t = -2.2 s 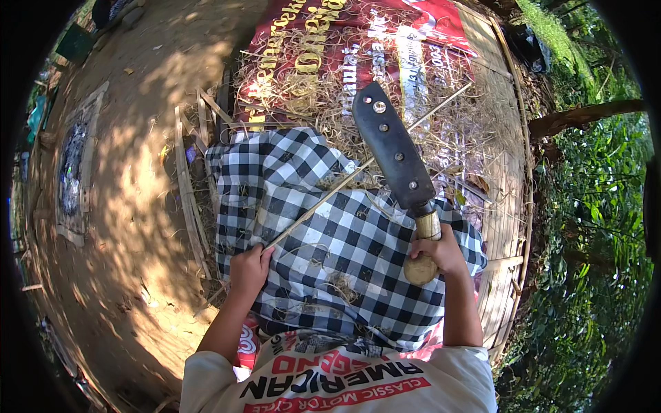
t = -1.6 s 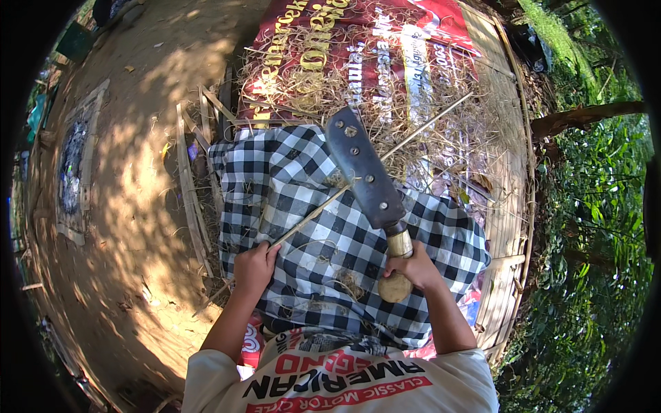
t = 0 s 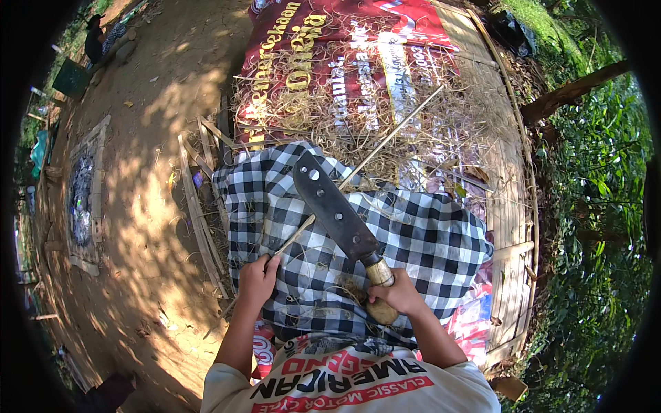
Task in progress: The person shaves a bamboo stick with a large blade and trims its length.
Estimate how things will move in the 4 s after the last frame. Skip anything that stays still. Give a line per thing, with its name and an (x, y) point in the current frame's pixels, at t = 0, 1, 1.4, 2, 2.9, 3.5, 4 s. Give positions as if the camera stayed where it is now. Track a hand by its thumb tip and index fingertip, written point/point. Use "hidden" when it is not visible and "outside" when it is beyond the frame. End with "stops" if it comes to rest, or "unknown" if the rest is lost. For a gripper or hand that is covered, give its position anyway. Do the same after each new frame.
large knife with wooden handle: (346, 227) (409, 183) (404, 173) (372, 212) (389, 176) (395, 174) (411, 171)
long thin bamboo stick: (343, 185) (329, 209) (331, 212) (336, 217) (329, 208) stops
right hand: (371, 292)/(373, 289) (398, 250)/(403, 252) (401, 236)/(404, 235) (398, 272)/(398, 269) (397, 244)/(400, 241) (412, 239)/(413, 234) (408, 243)/(410, 237)

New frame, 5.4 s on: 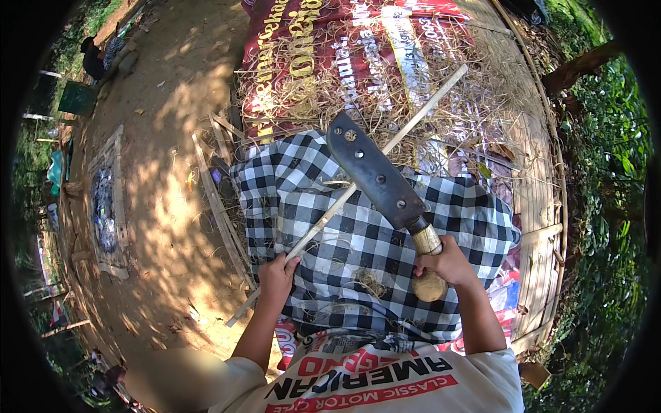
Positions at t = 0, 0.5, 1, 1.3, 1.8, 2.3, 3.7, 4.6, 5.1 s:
large knife with wooden handle: (390, 193) (374, 212) (361, 221) (356, 232) (361, 233) (381, 218) (450, 156) (418, 176) (359, 224)
long thin bamboo stick: (346, 196) (342, 207) (356, 188) (355, 196) (353, 187) (341, 206) (351, 202) (351, 197) (356, 186)
right hand: (417, 263)/(418, 262) (400, 279)/(400, 274) (398, 282)/(397, 277) (394, 294)/(393, 290) (391, 299)/(391, 294) (396, 293)/(395, 288) (436, 222)/(440, 223) (418, 255)/(421, 250) (399, 285)/(400, 280)

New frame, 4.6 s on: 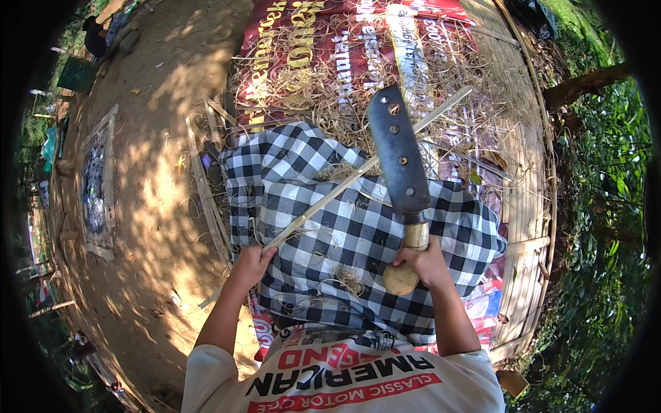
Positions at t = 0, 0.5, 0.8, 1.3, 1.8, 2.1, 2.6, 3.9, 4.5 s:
large knife with wooden handle: (404, 176) (341, 219) (328, 233) (456, 189) (492, 214) (498, 220) (503, 217) (507, 213) (305, 190)
long thin bamboo stick: (336, 192) (341, 181) (335, 193) (325, 178) (247, 113) (290, 104) (373, 136) (384, 167) (320, 182)
left hand: (275, 249)/(264, 258) (275, 250)/(264, 260) (275, 251)/(266, 258) (265, 236)/(257, 240) (256, 119)/(230, 126) (295, 117)/(268, 110) (345, 164)/(326, 164) (290, 230)/(276, 233) (274, 257)/(268, 264)
right hand: (398, 255)/(401, 250) (378, 284)/(378, 278) (365, 292)/(367, 288) (422, 263)/(427, 262) (445, 270)/(452, 268) (449, 278)/(455, 275) (446, 274)/(454, 271) (439, 274)/(452, 267) (352, 247)/(365, 224)

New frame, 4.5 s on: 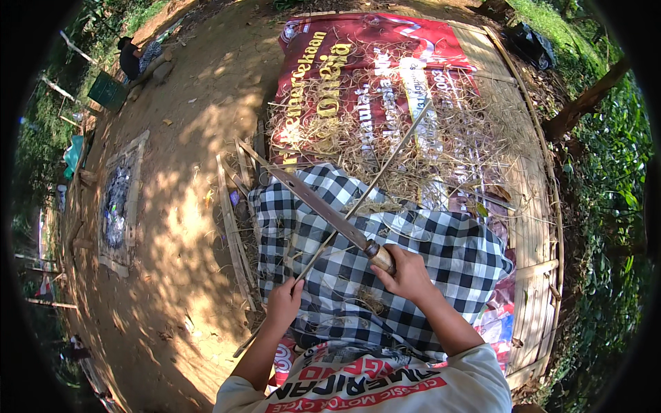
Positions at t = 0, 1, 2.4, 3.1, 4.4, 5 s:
large knife with wooden handle: (336, 220) (429, 174) (414, 206) (406, 214) (347, 279) (397, 227)
long thin bamboo stick: (346, 217) (362, 232) (357, 234) (354, 235) (355, 229) (350, 223)
right hand: (374, 269)/(386, 250) (449, 214)/(439, 227) (434, 244)/(428, 257) (431, 250)/(424, 261) (376, 302)/(374, 312) (414, 274)/(410, 277)

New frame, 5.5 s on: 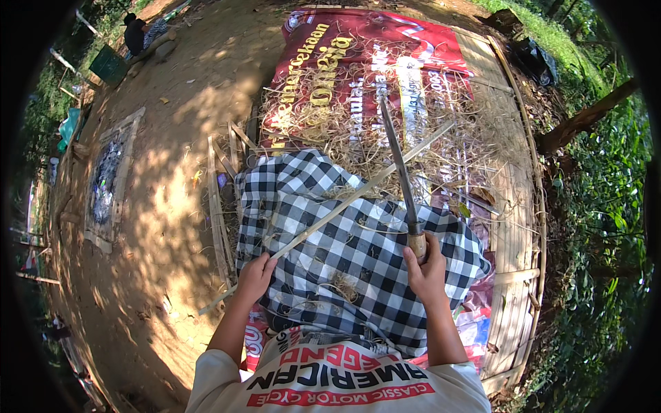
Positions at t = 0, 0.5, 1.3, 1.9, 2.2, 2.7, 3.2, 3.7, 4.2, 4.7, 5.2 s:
large knife with wooden handle: (406, 191) (319, 232) (355, 232) (326, 229) (336, 218) (453, 153) (343, 200) (412, 163) (515, 157) (356, 187) (402, 174)
long thin bamboo stick: (333, 214) (332, 215) (336, 211) (333, 211) (339, 200) (334, 207) (322, 221) (332, 212) (335, 210) (329, 216) (329, 222)
left hand: (275, 260)/(267, 264) (277, 261)/(272, 266) (281, 260)/(278, 268) (281, 260)/(277, 271) (280, 262)/(276, 273) (279, 262)/(274, 274) (279, 263)/(273, 275) (280, 262)/(275, 275) (277, 263)/(270, 273) stops
right hand: (405, 249)/(418, 236) (349, 259)/(362, 238) (389, 247)/(401, 223) (357, 251)/(372, 230) (369, 232)/(384, 213) (450, 193)/(461, 193) (369, 220)/(386, 202) (433, 187)/(451, 175) (504, 187)/(502, 199) (377, 215)/(398, 203) (420, 197)/(439, 193)

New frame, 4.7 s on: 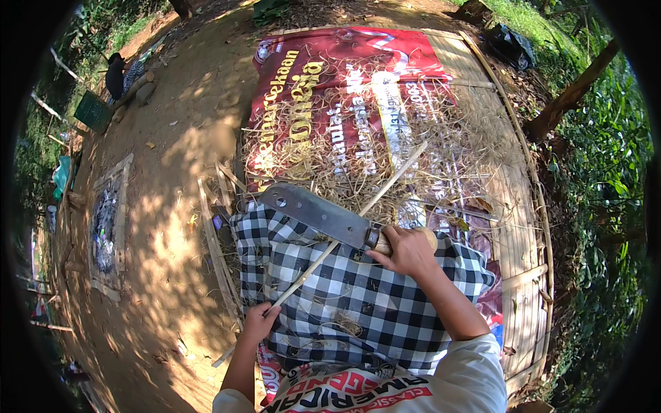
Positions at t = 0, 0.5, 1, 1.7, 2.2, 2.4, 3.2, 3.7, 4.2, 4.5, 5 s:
large knife with wooden handle: (346, 226) (392, 202) (508, 166) (361, 217) (505, 140) (530, 160) (396, 232) (447, 239) (431, 215) (439, 224) (454, 247)
long thin bamboo stick: (325, 253) (326, 259) (327, 240) (325, 252) (337, 242) (340, 242) (193, 212) (202, 218) (302, 268) (335, 268) (342, 271)
left hand: (278, 308)/(272, 315) (280, 309)/(274, 316) (279, 311)/(273, 320) (275, 304)/(263, 321) (277, 303)/(268, 319) (277, 303)/(268, 319) (195, 216)/(208, 231) (194, 212)/(214, 201) (311, 256)/(332, 248) (325, 263)/(342, 259) (341, 270)/(354, 273)
right hand: (371, 252)/(391, 235) (413, 224)/(432, 215) (505, 197)/(515, 207) (390, 236)/(407, 216) (499, 168)/(511, 182) (527, 191)/(532, 199) (404, 286)/(414, 284) (417, 300)/(424, 299) (388, 283)/(398, 253) (393, 279)/(403, 249) (411, 285)/(418, 269)

